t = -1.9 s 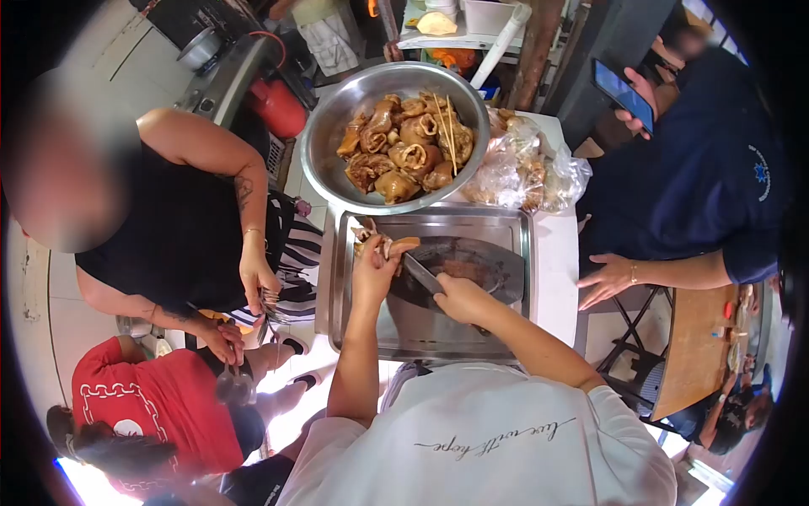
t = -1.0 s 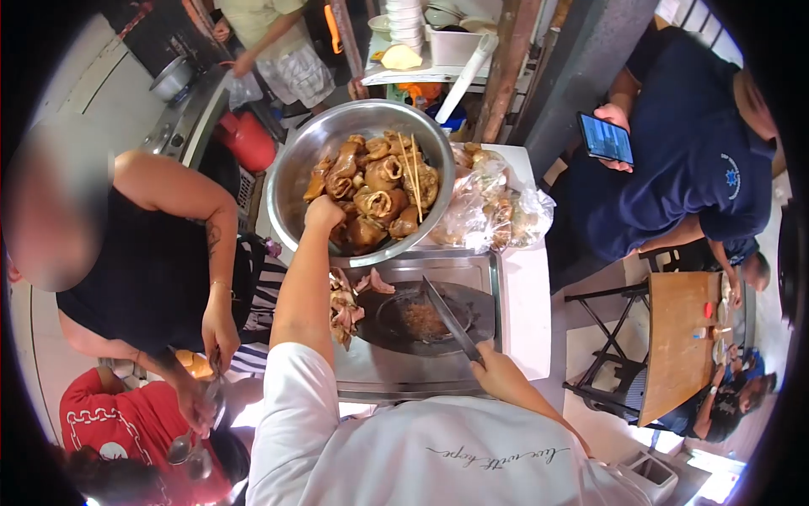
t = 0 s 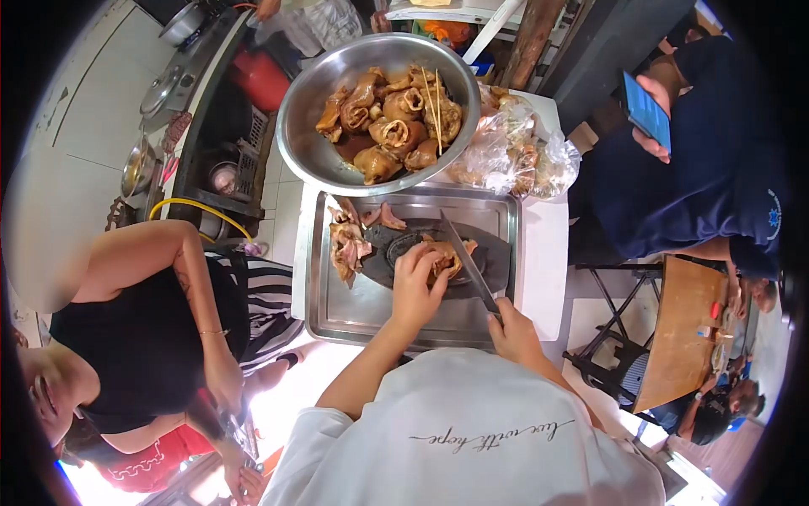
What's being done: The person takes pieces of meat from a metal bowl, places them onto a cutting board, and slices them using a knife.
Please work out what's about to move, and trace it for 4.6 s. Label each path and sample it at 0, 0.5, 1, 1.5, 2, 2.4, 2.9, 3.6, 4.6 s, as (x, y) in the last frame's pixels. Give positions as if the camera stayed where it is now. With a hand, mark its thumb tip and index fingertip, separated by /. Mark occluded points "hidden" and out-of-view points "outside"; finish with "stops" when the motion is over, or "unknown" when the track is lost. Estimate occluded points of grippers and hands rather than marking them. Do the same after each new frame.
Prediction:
kitchen knife: (473, 268) (454, 264) (451, 259) (474, 281) (474, 276) (464, 279) (442, 250) (464, 266) (435, 261)
left hand: (444, 274)/(438, 254) (442, 267)/(437, 257) (444, 270)/(441, 260) (444, 273)/(438, 255) (431, 270)/(439, 256) (430, 269)/(432, 258) (429, 266)/(430, 256) (426, 268)/(424, 258) (426, 272)/(422, 259)
right hand: (490, 318)/(496, 307) (470, 313)/(479, 307) (464, 299)/(472, 294) (487, 324)/(495, 317) (491, 318)/(498, 314) (480, 321)/(489, 316) (457, 287)/(464, 282) (483, 308)/(489, 304) (455, 300)/(462, 294)

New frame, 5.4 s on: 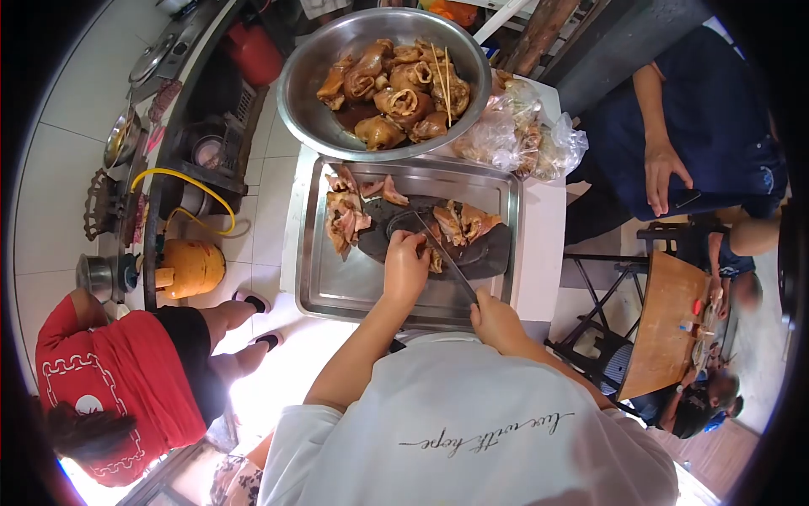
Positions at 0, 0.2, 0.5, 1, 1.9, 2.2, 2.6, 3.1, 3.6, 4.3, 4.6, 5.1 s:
kitchen knife: (451, 263) (444, 253) (429, 233) (450, 264) (460, 263) (449, 252) (420, 237) (485, 277) (504, 261) (524, 262) (509, 267) (488, 262)
chunk of braised pork: (431, 252) (433, 250) (433, 248) (425, 246) (430, 254) (430, 250) (431, 251) (410, 242) hidden hidden hidden hidden
left hand: (425, 250)/(423, 241) (423, 246)/(422, 233) (427, 247)/(420, 232) (429, 254)/(415, 238) (432, 253)/(425, 248) (431, 252)/(425, 250) (432, 251)/(423, 250) (405, 242)/(410, 227) (435, 214)/(434, 199) (487, 236)/(499, 229) (458, 248)/(458, 224) (442, 254)/(441, 233)
right hand: (471, 307)/(481, 302) (464, 297)/(473, 291) (450, 276)/(458, 271) (477, 306)/(484, 298) (496, 300)/(501, 294) (492, 289)/(497, 285) (453, 269)/(457, 262) (516, 309)/(514, 312) (520, 307)/(516, 308) (528, 299)/(529, 296) (511, 307)/(513, 303) (493, 302)/(499, 284)

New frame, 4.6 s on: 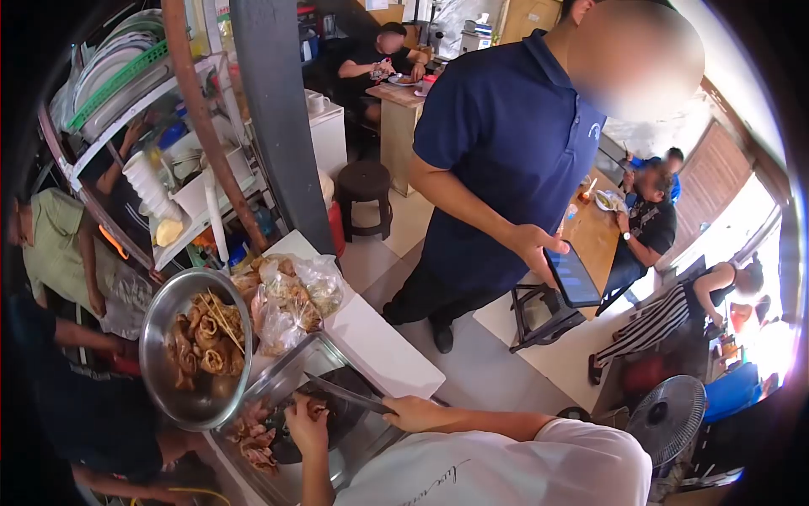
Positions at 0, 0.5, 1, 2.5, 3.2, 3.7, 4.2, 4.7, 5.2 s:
kitchen knife: (356, 397) (349, 404) (353, 405) (342, 415) (322, 412) (338, 413) (346, 412) (348, 419) (337, 417)
left hand: (325, 414)/(310, 401) (321, 427)/(308, 415) (323, 425)/(311, 423) (320, 418)/(312, 418) (318, 418)/(311, 417) (316, 417)/(308, 417) (322, 425)/(315, 420) stops
right hand: (384, 418)/(388, 410) (379, 422)/(374, 406) (386, 421)/(385, 408) (382, 433)/(383, 421) (362, 433)/(363, 424) (377, 429)/(376, 420) (385, 432)/(382, 420) (387, 436)/(388, 425) (373, 437)/(372, 426)

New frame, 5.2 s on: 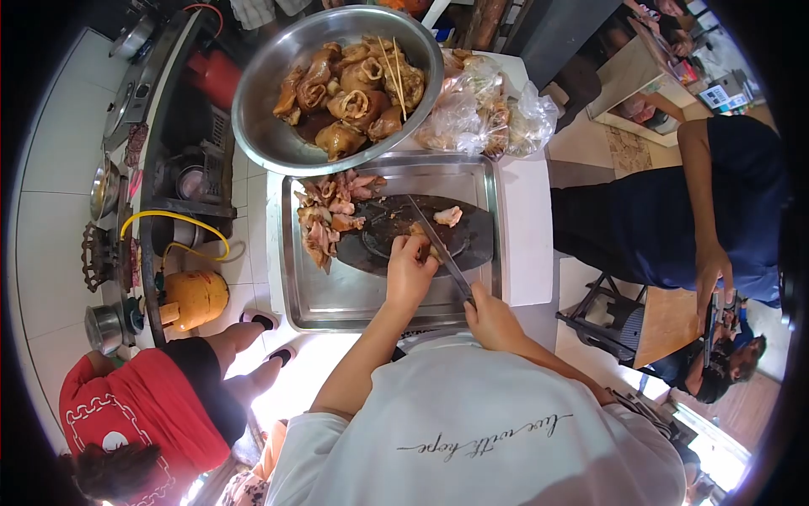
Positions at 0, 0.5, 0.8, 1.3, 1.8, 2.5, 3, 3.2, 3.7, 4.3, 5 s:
kitchen knife: (447, 257) (435, 238) (422, 225) (457, 229) (452, 252) (421, 251) (513, 220) (513, 220) (480, 232) (472, 235) (478, 243)
rolled chunk of braised pork: (356, 106) (356, 106) (356, 106) (356, 106) (356, 106) (356, 106) (356, 106) (356, 106) (356, 106) (324, 94) (399, 230)
left hand: (431, 257)/(427, 243) (432, 254)/(429, 241) (431, 254)/(427, 241) (434, 255)/(424, 234) (406, 269)/(415, 250) (416, 256)/(408, 249) (454, 253)/(428, 209) (476, 227)/(467, 186) (387, 129)/(388, 113) (343, 101)/(322, 87) (412, 235)/(394, 237)
right hand: (465, 304)/(473, 293) (457, 287)/(466, 279) (444, 270)/(454, 261) (482, 268)/(484, 252) (474, 293)/(480, 281) (455, 293)/(463, 284) (520, 269)/(528, 258) (518, 272)/(526, 263) (496, 283)/(502, 272) (486, 285)/(493, 273) (490, 290)/(497, 278)

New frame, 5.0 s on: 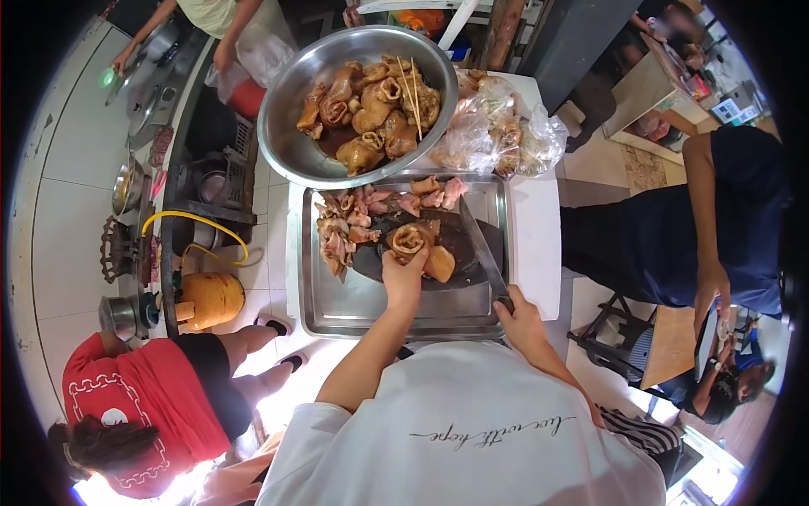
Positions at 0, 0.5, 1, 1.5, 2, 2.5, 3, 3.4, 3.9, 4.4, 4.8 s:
kitchen knife: (487, 259) (487, 255) (481, 265) (466, 259) (476, 270) (471, 277) (458, 264) (457, 267) (435, 248) (455, 255) (457, 277)
rolled chunk of braised pork: (412, 244) (420, 254) (439, 256) (433, 254) (431, 254) (428, 254) (426, 252) (419, 253) (418, 252) (424, 254) (424, 257)
left hand: (424, 249)/(407, 250) (412, 271)/(432, 246) (455, 271)/(452, 247) (451, 269)/(452, 248) (446, 265)/(443, 246) (445, 264)/(444, 248) (435, 256)/(430, 243) (425, 269)/(424, 247) (432, 269)/(426, 245) (421, 267)/(417, 248) (419, 267)/(421, 255)
right hand: (497, 305)/(504, 294) (499, 303)/(506, 289) (497, 314)/(504, 299) (486, 304)/(495, 298) (497, 311)/(503, 298) (491, 326)/(499, 314) (481, 309)/(486, 301) (482, 311)/(488, 302) (458, 292)/(466, 285) (477, 300)/(483, 289) (481, 321)/(488, 310)

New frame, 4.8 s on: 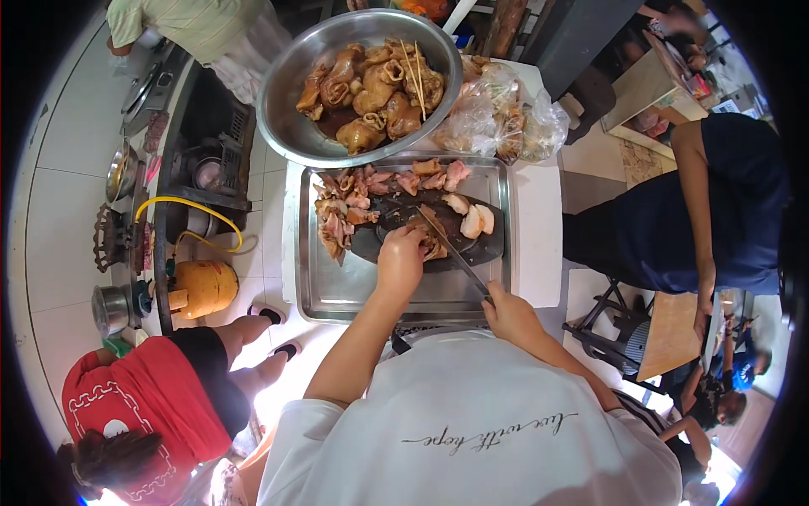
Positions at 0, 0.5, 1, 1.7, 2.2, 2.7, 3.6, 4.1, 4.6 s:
kitchen knife: (460, 261) (431, 232) (464, 233) (437, 240) (448, 249) (451, 253) (449, 243) (440, 257) (421, 236)
left hand: (420, 249)/(423, 237) (421, 249)/(422, 238) (426, 248)/(427, 233) (423, 246)/(424, 235) (421, 245)/(408, 225) (423, 243)/(419, 233) (418, 243)/(413, 237) stops
right hand: (484, 306)/(491, 294) (458, 274)/(464, 269) (489, 279)/(495, 269) (467, 283)/(473, 276) (486, 292)/(492, 283) (480, 301)/(485, 288) (479, 293)/(486, 282) (472, 304)/(479, 293) (446, 281)/(453, 272)

